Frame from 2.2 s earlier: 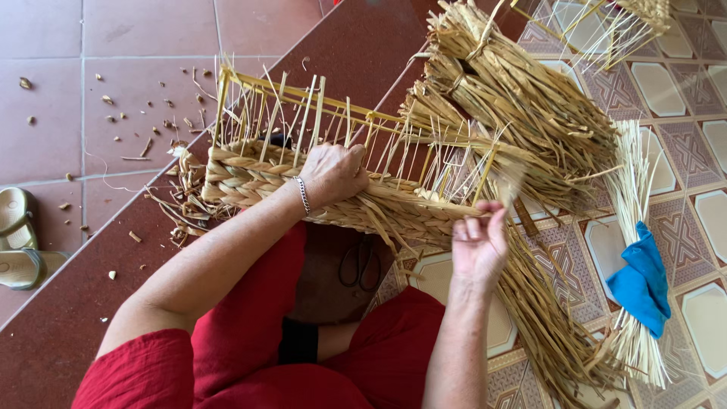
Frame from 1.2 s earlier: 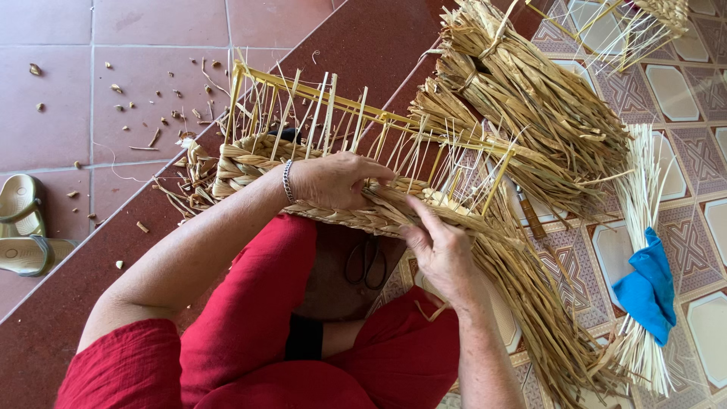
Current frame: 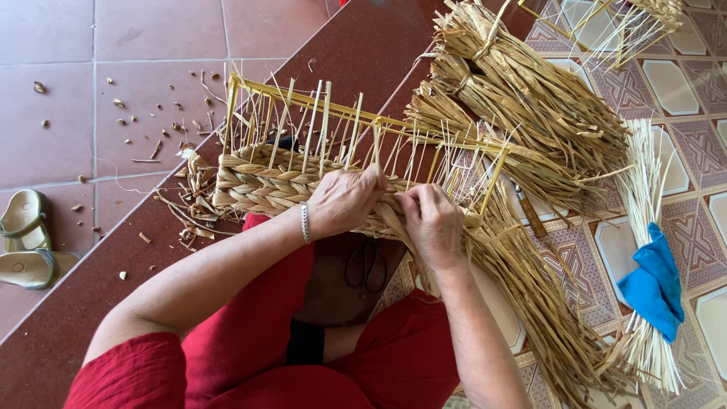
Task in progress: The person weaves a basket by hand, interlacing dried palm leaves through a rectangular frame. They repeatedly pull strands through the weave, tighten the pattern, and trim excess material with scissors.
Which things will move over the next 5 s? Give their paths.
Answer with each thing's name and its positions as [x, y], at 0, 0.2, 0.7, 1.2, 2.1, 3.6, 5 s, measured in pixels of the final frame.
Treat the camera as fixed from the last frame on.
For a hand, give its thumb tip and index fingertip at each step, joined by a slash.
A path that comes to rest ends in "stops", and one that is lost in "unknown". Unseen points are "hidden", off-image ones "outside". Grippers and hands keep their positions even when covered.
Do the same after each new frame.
partly woven rectangular basket: [352, 176] [352, 177] [351, 173] [355, 172] [350, 167] [348, 166] [340, 166]
dried palm leaf strand: [403, 233] [397, 228] [413, 229] [572, 205] [418, 205] [541, 226] [437, 244]
left hand: [378, 191]/[375, 184] [384, 184]/[378, 181] [390, 193]/[383, 189] [390, 219]/[386, 208] [393, 207]/[394, 197] [399, 213]/[421, 191] [411, 187]/[407, 155]
right hand: [400, 193]/[411, 200] [404, 217]/[409, 219] [412, 241]/[420, 237] [435, 190]/[436, 187] [415, 192]/[437, 198] [463, 189]/[461, 189] [443, 218]/[453, 213]

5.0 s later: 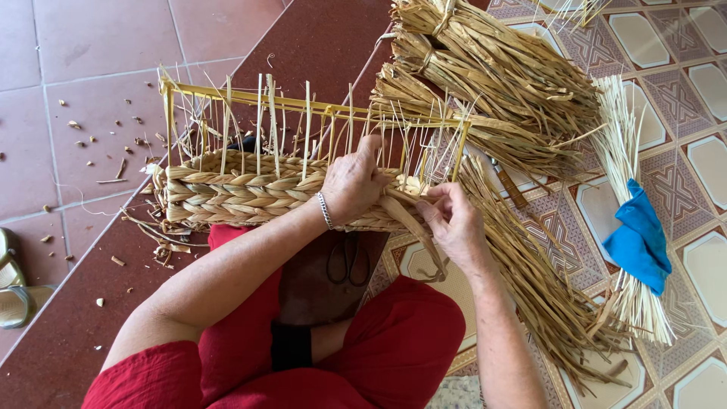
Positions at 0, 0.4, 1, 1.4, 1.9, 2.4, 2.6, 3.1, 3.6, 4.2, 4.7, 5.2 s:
dried palm leaf strand: [418, 231] [416, 216] [434, 190] [433, 210] [431, 208] [428, 198] [428, 199] [438, 198] [443, 231] [442, 230] [446, 221] [446, 224]
left hand: [386, 176]/[378, 144] [379, 182]/[386, 171] [406, 223]/[397, 205] [402, 185]/[401, 179] [407, 176]/[396, 172] [399, 171]/[401, 147] [403, 187]/[396, 175] [405, 184]/[425, 175] [425, 199]/[411, 190] [423, 195]/[424, 181] [417, 200]/[413, 191] [342, 147]/[347, 130]
right hand: [421, 204]/[431, 197] [424, 223]/[432, 214] [446, 171]/[454, 176] [440, 199]/[458, 181] [435, 189]/[439, 196] [426, 207]/[431, 201] [433, 205]/[435, 205] [435, 210]/[438, 189] [448, 191]/[447, 191] [446, 184]/[442, 193] [432, 186]/[454, 194] [449, 196]/[460, 199]

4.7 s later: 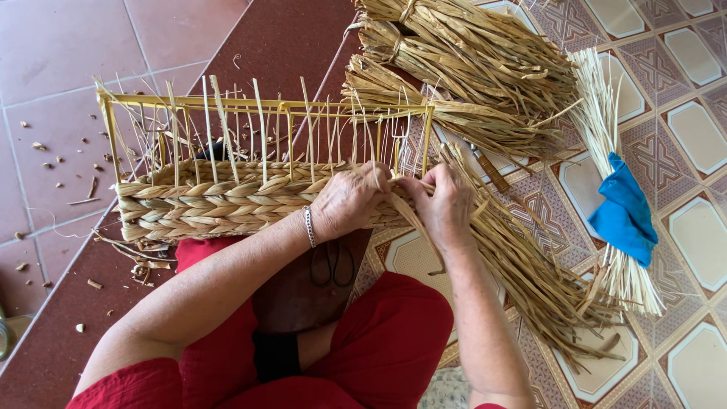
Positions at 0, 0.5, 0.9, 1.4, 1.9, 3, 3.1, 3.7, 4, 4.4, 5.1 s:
partly woven rectangular basket: [268, 167] [275, 161] [267, 165] [281, 170] [262, 162] [277, 171] [265, 169] [254, 170] stops
black metal scissors: [332, 261] [332, 261] [332, 261] [332, 261] [332, 261] [330, 279] [319, 286] [326, 291] [315, 257] [318, 248] [353, 263]
dried palm leaf strand: [409, 216] [409, 220] [376, 238] [381, 250] [392, 235] stops
left hand: [386, 196]/[380, 188] [302, 150]/[303, 132] [121, 163]/[122, 175] [130, 163]/[136, 163] [92, 169]/[124, 169] [153, 199]/[137, 187] [208, 221]/[205, 212] [297, 221]/[300, 206] [305, 225]/[307, 211] [306, 225]/[308, 213] [327, 237]/[332, 220]
right hand: [402, 180]/[426, 186] [420, 188]/[433, 190] [406, 197]/[418, 201] [418, 209]/[424, 208] [409, 256]/[416, 257] [342, 282]/[349, 267] [343, 297]/[348, 274] [356, 307]/[375, 255] [343, 263]/[360, 227] [341, 251]/[357, 215] [373, 268]/[389, 233]

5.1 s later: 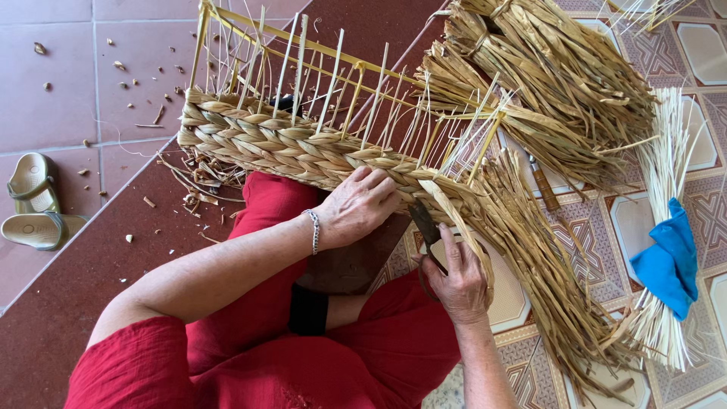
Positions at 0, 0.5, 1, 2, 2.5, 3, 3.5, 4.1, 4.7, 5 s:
partly woven rectangular basket: [332, 128] [335, 128] [335, 126] [341, 124] [342, 122] [339, 124] [338, 124] [335, 133] [334, 139] [339, 142]
black metal scissors: [429, 239] [428, 232] [421, 232] [401, 202] [401, 201] [402, 201] [402, 202] [382, 233] [345, 231] [350, 234]
left hand: [385, 213]/[394, 198] [393, 214]/[403, 197] [381, 221]/[394, 206] [395, 154]/[387, 154] [394, 150]/[388, 150] [394, 156]/[386, 154] [395, 158]/[391, 153] [315, 194]/[317, 191] [223, 158]/[198, 120] [229, 161]/[203, 122]
right hand: [417, 255]/[444, 225] [412, 244]/[436, 217] [405, 249]/[431, 217] [389, 223]/[414, 187] [396, 222]/[415, 188] [391, 222]/[410, 184] [390, 220]/[413, 180] [379, 254]/[385, 213] [354, 253]/[353, 213] [358, 255]/[358, 217]

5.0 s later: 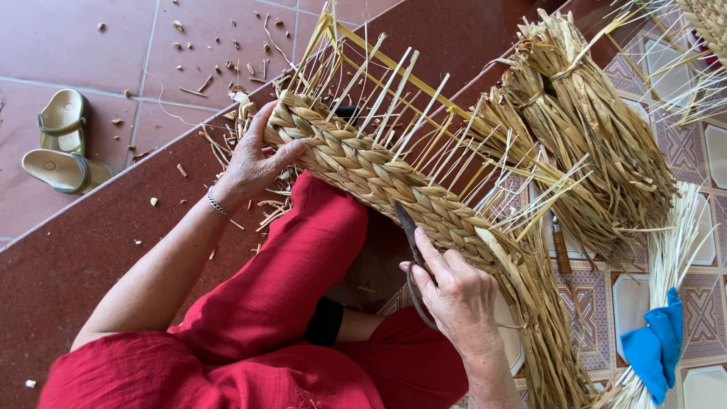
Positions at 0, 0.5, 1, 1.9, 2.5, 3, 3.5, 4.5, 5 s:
partly woven rectangular basket: [411, 153] [407, 151] [420, 147] [434, 160] [431, 159] [426, 154] stops
black metal scissors: [416, 250] [414, 243] [425, 241] [380, 200] [369, 195] [367, 194] [399, 234] [411, 200] [441, 212]
left hand: [302, 144]/[284, 100] [300, 146]/[282, 101] [313, 166]/[289, 116] [339, 162]/[342, 158] [348, 160]/[352, 152] [341, 145]/[346, 140] [287, 142]/[281, 134] [347, 137]/[339, 138] [401, 152]/[394, 152]
right hand: [406, 268]/[417, 232] [405, 261]/[419, 227] [414, 255]/[435, 223] [377, 225]/[385, 183] [364, 211]/[369, 169] [362, 214]/[369, 167] [383, 257]/[411, 213] [402, 226]/[419, 182] [427, 234]/[452, 196]

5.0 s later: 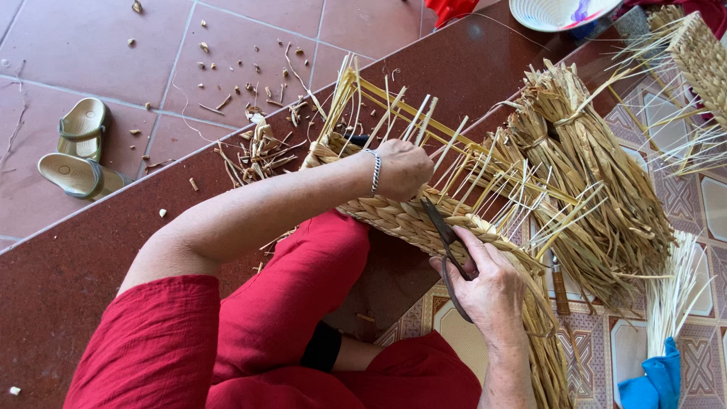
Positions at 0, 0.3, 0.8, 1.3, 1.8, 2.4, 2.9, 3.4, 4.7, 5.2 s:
partly woven rectangular basket: [437, 184] [436, 184] [435, 182] [439, 180] [447, 171] [428, 162] [424, 158] [426, 162] [411, 161] [407, 158]
black metal scissors: [446, 244] [434, 232] [419, 225] [400, 283] [364, 262] [411, 283] [494, 296] [498, 293] [362, 263] [397, 280]
left hand: [410, 184]/[403, 183] [410, 186]/[400, 180] [401, 183]/[398, 180] [323, 149]/[344, 152] [397, 204]/[406, 198] [466, 234]/[473, 234] [479, 209]/[488, 205] [509, 240]/[488, 224] [494, 238]/[479, 231] [482, 236]/[478, 228]
right hand: [432, 265]/[458, 230] [423, 256]/[446, 216] [409, 245]/[426, 207] [395, 299]/[409, 268] [360, 284]/[379, 256] [402, 283]/[422, 273] [478, 313]/[502, 296] [487, 306]/[507, 287] [361, 274]/[373, 254] [407, 283]/[414, 280]

